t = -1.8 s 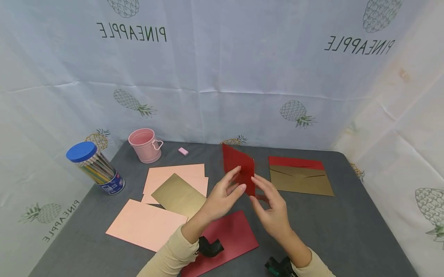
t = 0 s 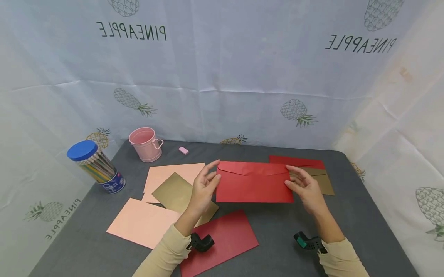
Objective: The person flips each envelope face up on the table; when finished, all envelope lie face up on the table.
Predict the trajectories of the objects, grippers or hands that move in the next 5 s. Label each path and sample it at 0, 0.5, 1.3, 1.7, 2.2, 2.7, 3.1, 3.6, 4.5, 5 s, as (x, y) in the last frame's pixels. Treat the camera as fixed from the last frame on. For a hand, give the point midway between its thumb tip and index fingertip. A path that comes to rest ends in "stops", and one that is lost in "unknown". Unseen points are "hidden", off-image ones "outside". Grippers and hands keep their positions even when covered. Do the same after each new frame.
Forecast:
bright red envelope: (254, 182) (259, 186) (293, 197) (302, 191) stops
left hand: (220, 169) (225, 175) (263, 186) (274, 179) (276, 181) (277, 183) (275, 181) (257, 184) (188, 230) (185, 237)
right hand: (289, 176) (294, 178) (324, 192) (334, 186) (334, 188) (333, 189) (338, 187) (341, 187) (269, 221) (258, 230)

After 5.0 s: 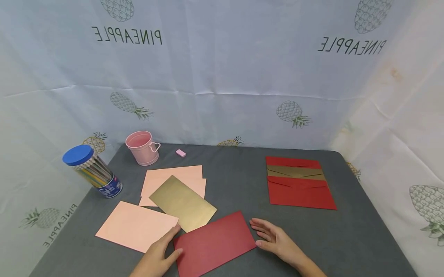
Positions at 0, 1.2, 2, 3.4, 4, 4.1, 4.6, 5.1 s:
dark red envelope: (214, 244) (215, 242) (220, 234) (235, 204) (248, 187) (249, 184) (243, 173) (242, 164)
left hand: (182, 240) (179, 237) (181, 226) (200, 195) (218, 183) (226, 183) (249, 178) (240, 175)
right hand: (255, 231) (251, 235) (257, 227) (275, 202) (281, 191) (281, 189) (265, 185) (245, 194)

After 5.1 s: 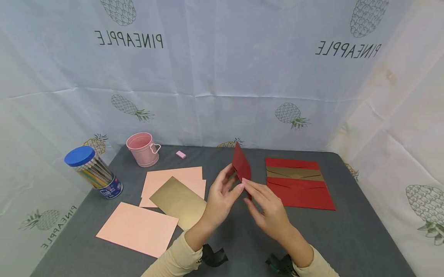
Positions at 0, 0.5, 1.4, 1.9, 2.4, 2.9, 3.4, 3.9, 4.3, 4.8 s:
dark red envelope: (241, 165) (249, 168) (256, 182) (259, 188) (277, 201) (298, 206) stops
left hand: (239, 175) (236, 177) (222, 177) (225, 181) (246, 194) (269, 199) (271, 194) (272, 200) stops
right hand: (244, 194) (239, 198) (296, 176) (293, 183) (308, 195) (328, 200) (330, 200) stops

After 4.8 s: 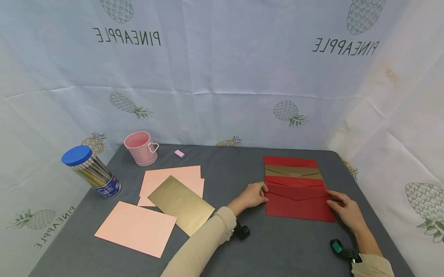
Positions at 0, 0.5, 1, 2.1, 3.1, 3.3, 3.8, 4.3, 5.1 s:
dark red envelope: (298, 202) (290, 196) stops
shiny gold envelope: (181, 204) (181, 204) (181, 204) (181, 204) (191, 198) (192, 197) (194, 197) (199, 192) (217, 171)
left hand: (269, 198) (247, 195) (190, 188) (160, 188) (163, 187) (164, 186) (165, 185) (170, 183) (223, 185)
right hand: (331, 199) (328, 195) (269, 207) (212, 220) (218, 205) (218, 206) (219, 205) (225, 197) (231, 188)

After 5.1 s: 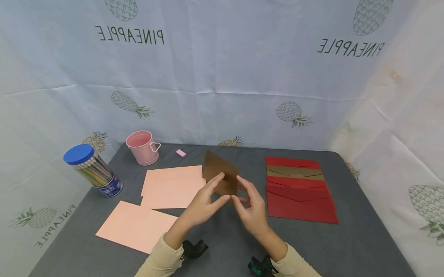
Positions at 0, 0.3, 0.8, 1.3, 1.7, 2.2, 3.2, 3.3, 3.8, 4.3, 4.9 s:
shiny gold envelope: (221, 173) (228, 171) (246, 186) (236, 182) (236, 183) (239, 187) (240, 166) (240, 165) stops
left hand: (226, 187) (230, 183) (218, 176) (205, 171) (205, 173) (207, 178) (216, 160) (216, 159) (215, 157) stops
right hand: (234, 189) (229, 191) (238, 190) (268, 180) (269, 181) (270, 182) (265, 162) (265, 161) (262, 158) stops

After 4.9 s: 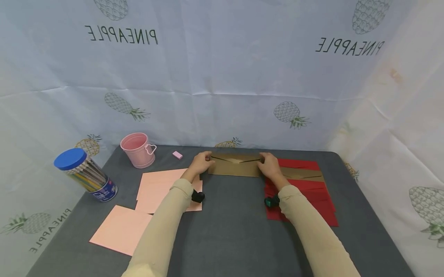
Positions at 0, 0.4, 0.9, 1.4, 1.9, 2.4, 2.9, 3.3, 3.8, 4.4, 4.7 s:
pale pink envelope: (127, 231) (127, 231) (127, 231) (127, 231) (127, 231) (132, 233) (130, 232) (139, 227) (147, 220) (165, 209) (178, 199)
left hand: (212, 157) (199, 168) (152, 190) (121, 205) (106, 210) (107, 212) (107, 210) (111, 209) (119, 206) (133, 196) (145, 185)
right hand: (259, 158) (244, 163) (220, 193) (191, 223) (174, 243) (165, 249) (167, 241) (170, 231) (178, 222) (192, 211) (201, 201)

